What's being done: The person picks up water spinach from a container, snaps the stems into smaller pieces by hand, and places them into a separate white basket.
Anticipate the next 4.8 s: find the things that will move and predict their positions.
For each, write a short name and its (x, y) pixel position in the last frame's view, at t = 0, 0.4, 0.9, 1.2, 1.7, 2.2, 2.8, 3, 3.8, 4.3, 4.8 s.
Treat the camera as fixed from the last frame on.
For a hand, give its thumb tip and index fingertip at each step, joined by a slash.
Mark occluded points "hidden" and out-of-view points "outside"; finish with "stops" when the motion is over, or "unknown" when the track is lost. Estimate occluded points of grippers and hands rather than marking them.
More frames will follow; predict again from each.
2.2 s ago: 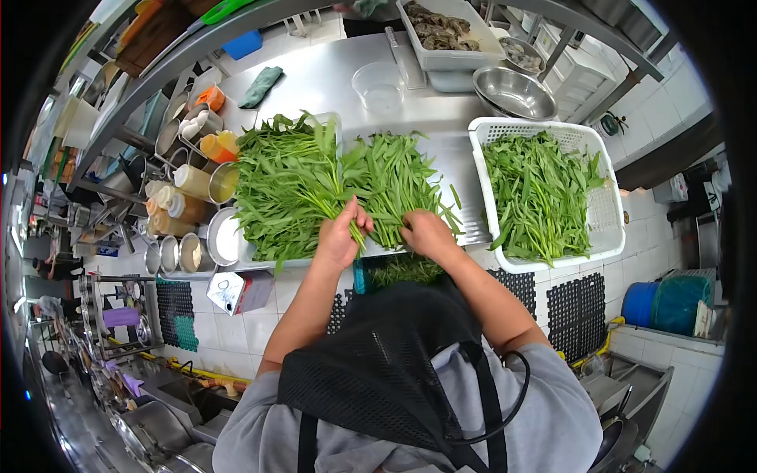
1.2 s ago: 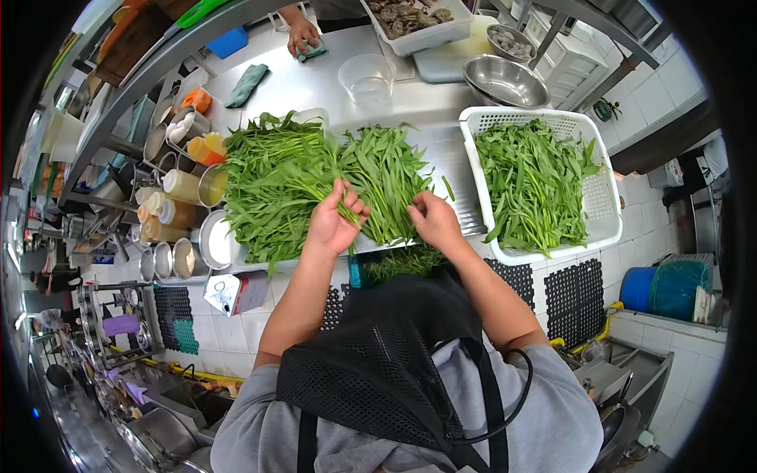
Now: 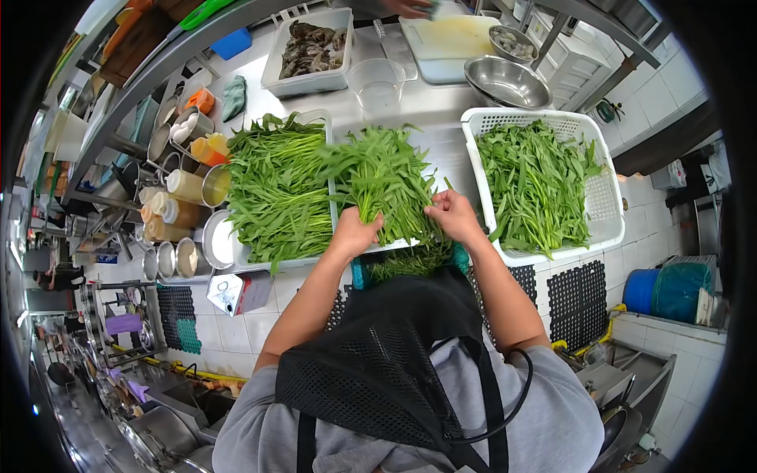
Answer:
bunch of water spinach: (364, 180) (361, 181) (355, 184) (356, 184) (354, 188) (344, 192) (370, 195) (354, 188) (352, 182) (360, 193) (361, 199)
left hand: (384, 214)/(381, 216) (386, 204)/(386, 202) (376, 211)/(377, 210) (381, 206)/(377, 205) (382, 207)/(384, 212) (380, 208)/(382, 214) (397, 215)/(399, 213) (384, 206)/(387, 203) (379, 206)/(380, 201) (401, 227)/(398, 217) (385, 226)/(387, 231)
right hand: (427, 204)/(432, 197) (407, 217)/(408, 211) (438, 175)/(436, 174) (434, 198)/(437, 200) (438, 204)/(446, 189) (429, 198)/(429, 201) (409, 224)/(407, 222) (413, 218)/(413, 213) (409, 216)/(411, 212) (412, 232)/(408, 235) (428, 236)/(431, 235)

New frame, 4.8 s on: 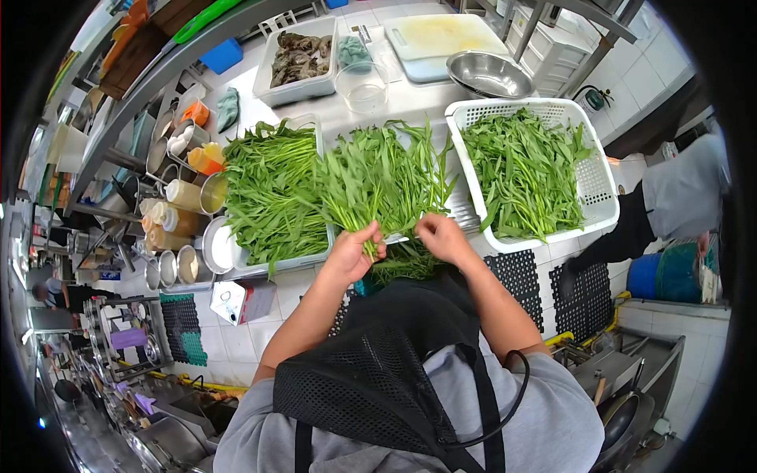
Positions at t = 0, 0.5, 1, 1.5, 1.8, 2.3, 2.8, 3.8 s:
bunch of water spinach: (351, 195) (351, 193) (352, 187) (349, 217) (344, 180) (348, 213) (346, 182) (341, 179)
left hand: (376, 220)/(378, 225) (373, 226)/(382, 222) (387, 213)/(387, 211) (376, 204)/(377, 198) (377, 204)/(380, 202) (351, 204)/(358, 198) (378, 203)/(376, 201) (371, 198)/(374, 207)
right hand: (420, 228)/(423, 227) (431, 190)/(435, 192) (406, 208)/(404, 197) (442, 191)/(451, 184) (424, 181)/(428, 183) (419, 171)/(413, 157) (395, 213)/(396, 213) (409, 195)/(417, 199)

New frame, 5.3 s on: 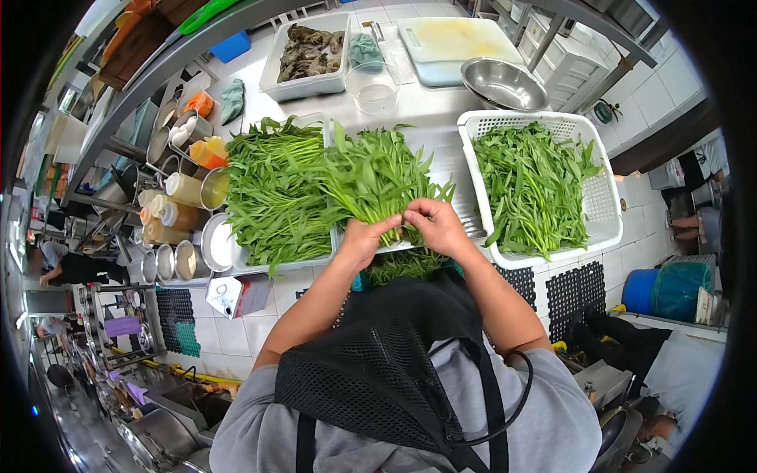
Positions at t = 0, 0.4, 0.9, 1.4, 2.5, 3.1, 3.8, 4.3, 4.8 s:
bunch of water spinach: (365, 186) (285, 197) (312, 193) (349, 178) (333, 175) (344, 221) (436, 286) (250, 179) (263, 176)
left hand: (394, 213)/(392, 204) (351, 206)/(353, 206) (359, 209)/(359, 207) (388, 199)/(389, 192) (380, 192)/(376, 182) (385, 225)/(389, 212) (399, 255)/(404, 242) (281, 172)/(286, 171) (292, 168)/(307, 168)
right hand: (408, 215)/(407, 211) (394, 215)/(402, 208) (411, 191)/(411, 196) (417, 221)/(416, 211) (398, 206)/(396, 206) (413, 204)/(410, 209) (405, 263)/(403, 253) (423, 266)/(421, 258) (420, 279)/(423, 272)

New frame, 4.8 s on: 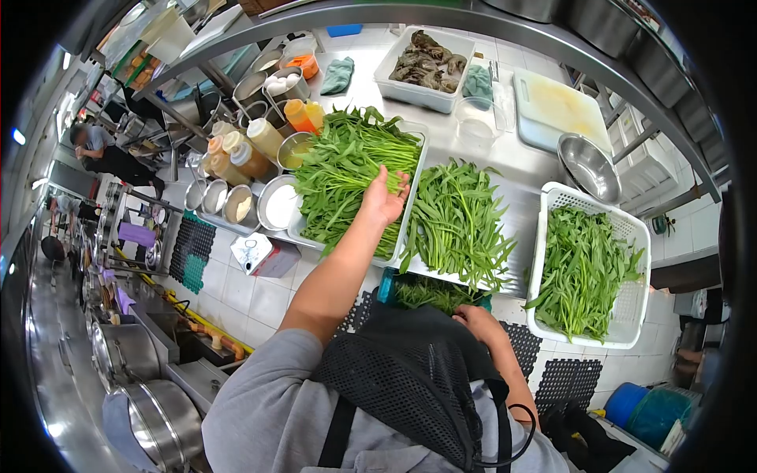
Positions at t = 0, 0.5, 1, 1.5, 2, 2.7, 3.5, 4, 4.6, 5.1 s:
bunch of water spinach: hidden hidden hidden (471, 217) (488, 209) (471, 205) (461, 327) (410, 206) (429, 221) (418, 211)
left hand: (383, 165)/(396, 171) (398, 171)/(395, 143) (389, 205)/(370, 164) (388, 207)/(370, 166) (467, 237)/(469, 230) (470, 240)/(474, 240) (461, 281)/(470, 273) (424, 234)/(425, 230) (443, 240)/(447, 246) (428, 220)/(428, 235)
right hand: (456, 314)/(459, 308) (458, 317)/(461, 313) (460, 317)/(463, 313) (476, 247)/(485, 247) (496, 248)/(496, 245) (472, 264)/(467, 264) (491, 270)/(487, 274) (443, 266)/(453, 268) (452, 260)/(451, 263) (455, 243)/(456, 244)

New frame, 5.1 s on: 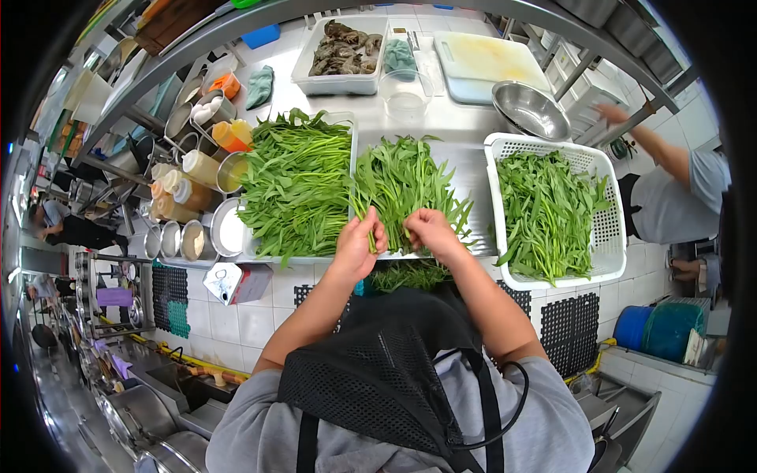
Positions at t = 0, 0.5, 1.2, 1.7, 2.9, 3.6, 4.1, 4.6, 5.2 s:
bunch of water spinach: (358, 199) (371, 193) (383, 196) (364, 162) (313, 216) (391, 201) (380, 176) (391, 175) (345, 185)
left hand: (370, 205)/(374, 220) (388, 201)/(402, 215) (400, 218)/(408, 223) (387, 186)/(397, 185) (334, 228)/(339, 253) (410, 221)/(412, 227) (392, 200)/(397, 207) (406, 203)/(408, 203) (393, 217)/(397, 211)
right hand: (407, 220)/(408, 221) (442, 231)/(431, 199) (422, 247)/(419, 248) (445, 246)/(441, 248) (431, 201)/(430, 210) (422, 236)/(425, 239) (435, 212)/(438, 214) (410, 226)/(410, 224) (437, 222)/(433, 227)

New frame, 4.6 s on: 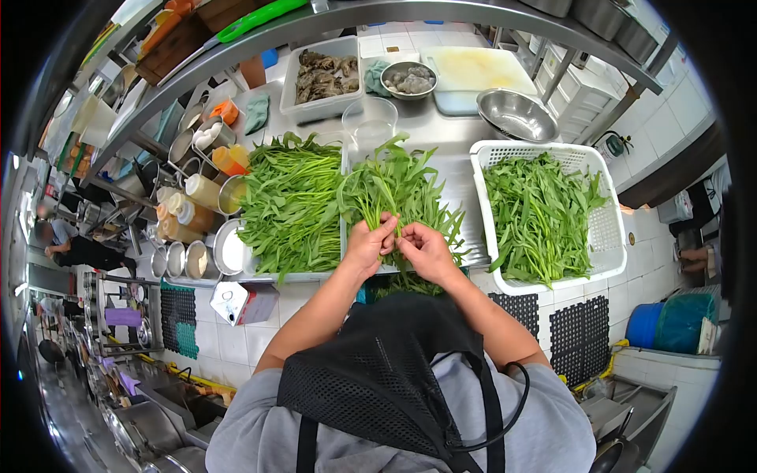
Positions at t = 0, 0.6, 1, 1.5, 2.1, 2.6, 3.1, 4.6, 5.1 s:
bunch of water spinach: (376, 189) (331, 201) (327, 212) (327, 222) (347, 226) (288, 235) (349, 212) (335, 215) (329, 223)
left hand: (392, 215)/(395, 215) (378, 228)/(382, 223) (343, 232)/(349, 227) (336, 243)/(342, 241) (360, 248)/(358, 259) (308, 246)/(313, 264) (369, 234)/(381, 243) (351, 242)/(358, 237) (357, 236)/(365, 247)
right hand: (398, 238)/(398, 236) (424, 232)/(421, 237) (428, 291)/(428, 286) (356, 234)/(361, 243) (363, 244)/(361, 252) (382, 211)/(381, 201) (387, 241)/(380, 228) (421, 254)/(429, 245) (404, 247)/(404, 244)

